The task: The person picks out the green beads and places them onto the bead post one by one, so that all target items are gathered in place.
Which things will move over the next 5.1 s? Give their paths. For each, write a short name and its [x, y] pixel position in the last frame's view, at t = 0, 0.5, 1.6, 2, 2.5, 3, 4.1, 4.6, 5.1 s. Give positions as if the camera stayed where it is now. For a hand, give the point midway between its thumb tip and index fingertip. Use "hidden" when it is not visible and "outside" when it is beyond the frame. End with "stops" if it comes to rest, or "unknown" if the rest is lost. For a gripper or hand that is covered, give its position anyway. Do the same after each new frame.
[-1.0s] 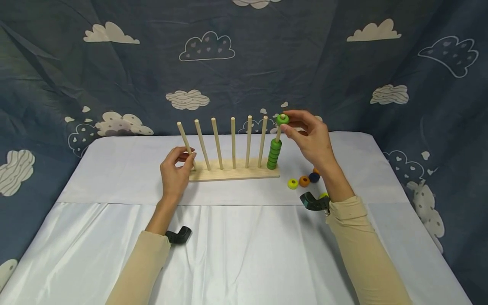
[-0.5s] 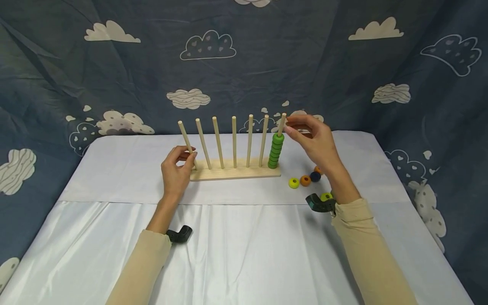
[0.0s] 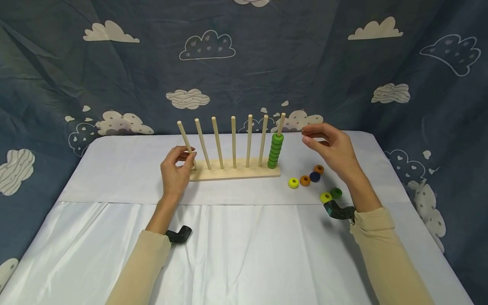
green wooden bead: [336, 193] [336, 193] [336, 193] [336, 193] [336, 192] [336, 192] [328, 159] [322, 152] [317, 144]
right hand: [312, 134] [323, 148] [335, 173] [337, 182] [337, 190] [337, 191] [334, 160] [329, 150] [326, 143]

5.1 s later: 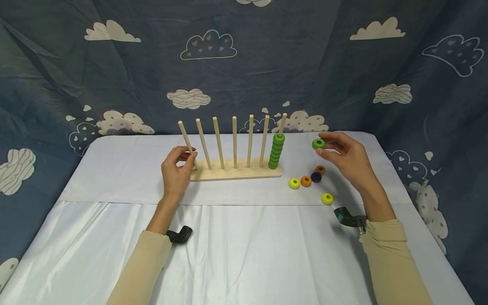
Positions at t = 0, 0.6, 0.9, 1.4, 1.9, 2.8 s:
green wooden bead: [319, 144] [312, 134] [307, 127] [297, 119] [292, 114] [286, 111]
right hand: [327, 143] [321, 134] [317, 128] [308, 120] [303, 115] [297, 112]

